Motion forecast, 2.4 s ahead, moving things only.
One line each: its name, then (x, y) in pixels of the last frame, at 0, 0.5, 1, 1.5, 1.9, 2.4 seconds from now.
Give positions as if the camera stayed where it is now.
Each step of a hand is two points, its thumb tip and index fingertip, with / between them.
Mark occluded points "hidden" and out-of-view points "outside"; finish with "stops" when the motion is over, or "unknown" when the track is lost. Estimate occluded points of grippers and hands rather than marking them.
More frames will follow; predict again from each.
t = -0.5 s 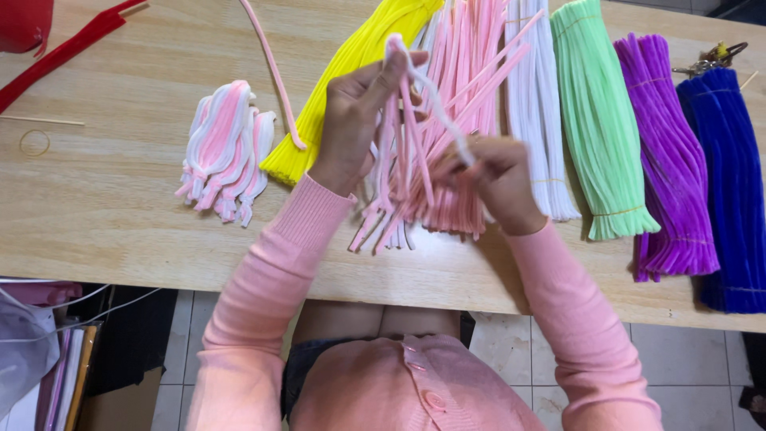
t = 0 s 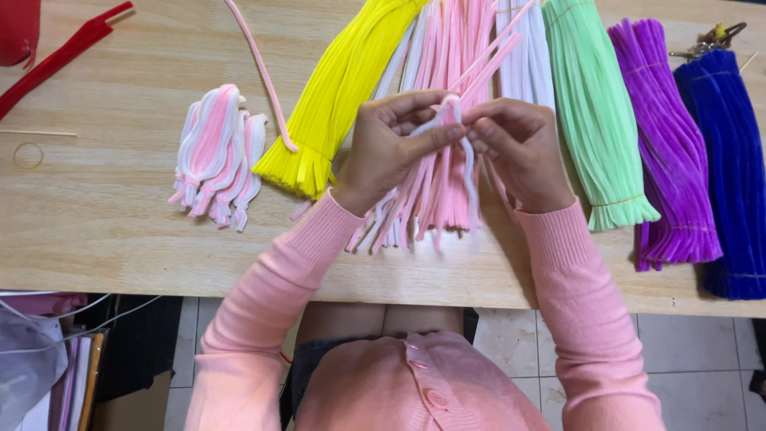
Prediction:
pink and white pipe cleaner bunch: (445, 150) (451, 157) (455, 162) (455, 160) (454, 159) (460, 151)
left hand: (469, 133)/(451, 93) (467, 133)/(459, 113) (464, 129)/(460, 110) (460, 145)/(458, 122) (452, 142)/(451, 128) (463, 142)/(460, 127)
right hand: (477, 121)/(465, 115) (472, 120)/(466, 116) (469, 133)/(467, 131) (467, 128)/(473, 122) (458, 139)/(462, 121) (463, 125)/(473, 107)

